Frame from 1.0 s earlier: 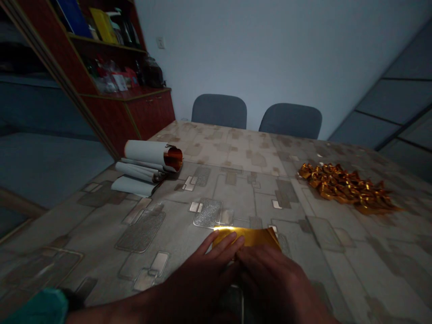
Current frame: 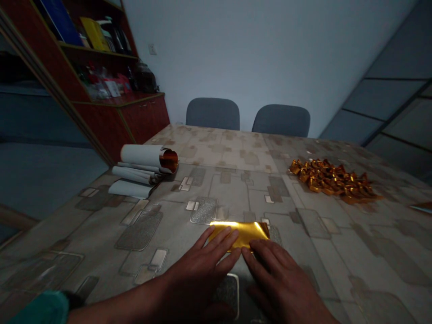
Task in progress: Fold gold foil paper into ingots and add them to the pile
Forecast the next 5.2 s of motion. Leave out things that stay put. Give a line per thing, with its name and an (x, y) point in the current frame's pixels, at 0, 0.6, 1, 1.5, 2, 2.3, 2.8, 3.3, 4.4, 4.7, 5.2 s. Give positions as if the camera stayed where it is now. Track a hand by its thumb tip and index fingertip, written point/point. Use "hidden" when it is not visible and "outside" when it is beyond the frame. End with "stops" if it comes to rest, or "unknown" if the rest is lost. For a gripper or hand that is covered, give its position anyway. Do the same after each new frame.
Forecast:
gold foil paper sheet: (239, 236) (240, 238) (240, 238) (234, 234) (231, 230) (230, 233) (238, 233) (240, 235) (243, 234) stops
left hand: (224, 315)/(246, 251) (200, 298)/(231, 253) (190, 287)/(218, 251) (214, 261)/(220, 250) (220, 240)/(217, 244) (217, 241)/(213, 247) (217, 242)/(216, 249) (214, 242)/(218, 243) (216, 232)/(215, 234) (215, 232)/(214, 233) (216, 230)/(220, 233)
right hand: (254, 275)/(242, 253) (264, 281)/(257, 257) (277, 280)/(266, 257) (243, 254)/(240, 256) (226, 237)/(228, 245) (235, 238)/(239, 250) (277, 242)/(269, 244) (240, 250)/(236, 257) (238, 241)/(234, 248) (237, 241)/(237, 252) (239, 236)/(237, 250)

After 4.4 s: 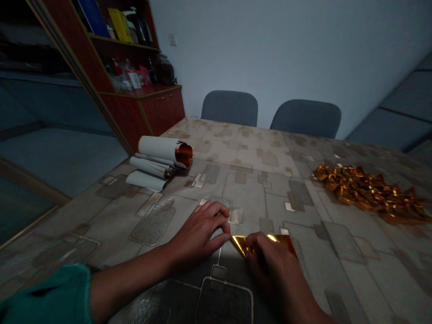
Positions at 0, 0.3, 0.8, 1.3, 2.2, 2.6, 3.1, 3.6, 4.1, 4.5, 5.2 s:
gold foil paper sheet: (259, 243) (261, 243) (262, 242) (258, 241) (253, 244) (250, 244) (247, 244) (246, 240) (247, 240) (254, 239) (249, 253)
left hand: (229, 236)/(228, 237) (228, 235)/(227, 236) (229, 235)/(233, 237) (234, 296)/(250, 259) (227, 306)/(254, 262) (222, 309)/(252, 267) (216, 303)/(251, 267) (218, 293)/(241, 247) (239, 281)/(249, 243) (236, 257)/(242, 237) (247, 292)/(255, 249)
right hand: (253, 249)/(248, 256) (252, 249)/(251, 260) (254, 244)/(250, 258) (255, 252)/(251, 263) (262, 260)/(243, 254) (260, 259)/(244, 240) (253, 253)/(246, 236) (247, 246)/(250, 241) (252, 246)/(249, 238) (276, 238)/(269, 227) (261, 244)/(262, 245)

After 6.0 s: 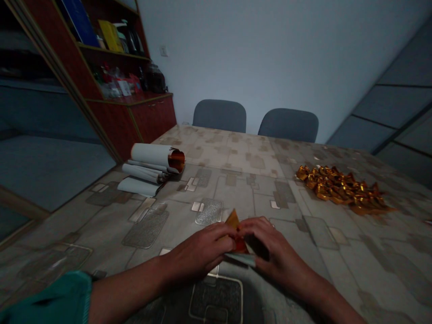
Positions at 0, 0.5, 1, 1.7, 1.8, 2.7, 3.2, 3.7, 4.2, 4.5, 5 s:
gold foil paper sheet: (237, 238) (234, 246) (230, 246) (232, 236) (231, 235) (231, 235) (230, 235) (229, 236) (229, 237) stops
left hand: (230, 252)/(240, 255) (221, 256)/(224, 259) (226, 251)/(225, 255) (216, 245)/(213, 250) (217, 244)/(213, 247) (224, 306)/(232, 260) (218, 319)/(233, 267) (222, 320)/(232, 270) (210, 304)/(231, 272) (218, 312)/(234, 264) (222, 295)/(234, 254)
right hand: (249, 249)/(239, 243) (236, 257)/(236, 252) (238, 254)/(227, 236) (235, 251)/(236, 255) (235, 246)/(236, 252) (235, 244)/(239, 253) (234, 244)/(238, 252) (235, 243)/(239, 253) (234, 246)/(237, 247) (237, 247)/(238, 247) (239, 245)/(237, 248)

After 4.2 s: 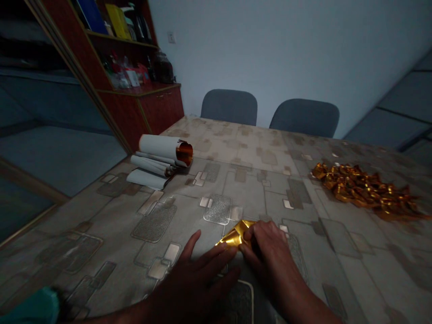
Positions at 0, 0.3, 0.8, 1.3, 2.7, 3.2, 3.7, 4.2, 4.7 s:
gold foil paper sheet: (238, 235) (240, 235) (241, 234) (241, 236) (247, 237) (244, 241) (244, 241) (245, 241) (250, 248)
left hand: (218, 302)/(241, 272) (226, 311)/(245, 266) (230, 294)/(243, 254) (219, 258)/(224, 251) (232, 238)/(235, 244) (232, 238)/(233, 245) (232, 244)/(237, 246) (232, 245)/(237, 247) (236, 255)/(241, 261)
right hand: (243, 244)/(247, 247) (246, 246)/(247, 247) (248, 244)/(246, 247) (249, 243)/(247, 250) (263, 240)/(259, 249) (254, 252)/(251, 255) (263, 249)/(251, 251) (261, 248)/(253, 251) (267, 253)/(258, 260)

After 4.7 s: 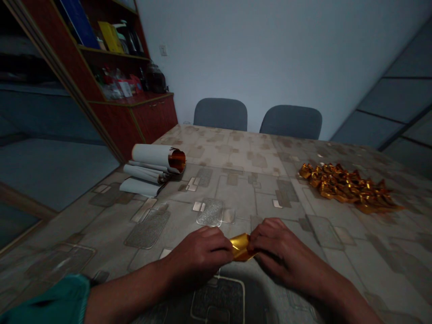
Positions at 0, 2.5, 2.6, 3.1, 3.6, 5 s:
right hand: (258, 251)/(249, 259) (252, 244)/(253, 248) (251, 244)/(253, 247) (253, 245)/(250, 243) (250, 248)/(245, 242) (257, 270)/(247, 242)

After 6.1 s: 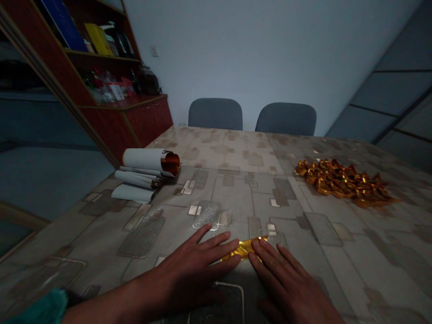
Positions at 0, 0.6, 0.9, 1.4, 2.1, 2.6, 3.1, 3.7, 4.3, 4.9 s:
gold foil paper sheet: (244, 248) (239, 250) (236, 249) (240, 248) (237, 250) (240, 248) (241, 263) (243, 249) (248, 250) (245, 273)
left hand: (217, 296)/(245, 259) (231, 249)/(232, 249) (231, 253)/(229, 246) (229, 271)/(239, 263) (230, 254)/(228, 244) (238, 251)/(237, 254) (235, 253)/(238, 260) (233, 237)/(239, 242) (233, 244)/(244, 246) (244, 273)/(239, 275)
right hand: (270, 289)/(247, 258) (252, 244)/(247, 244) (248, 242)/(244, 244) (251, 281)/(239, 265) (246, 246)/(242, 247) (244, 249)/(246, 255) (243, 255)/(247, 261) (252, 242)/(255, 250) (255, 240)/(255, 247) (242, 265)/(242, 275)

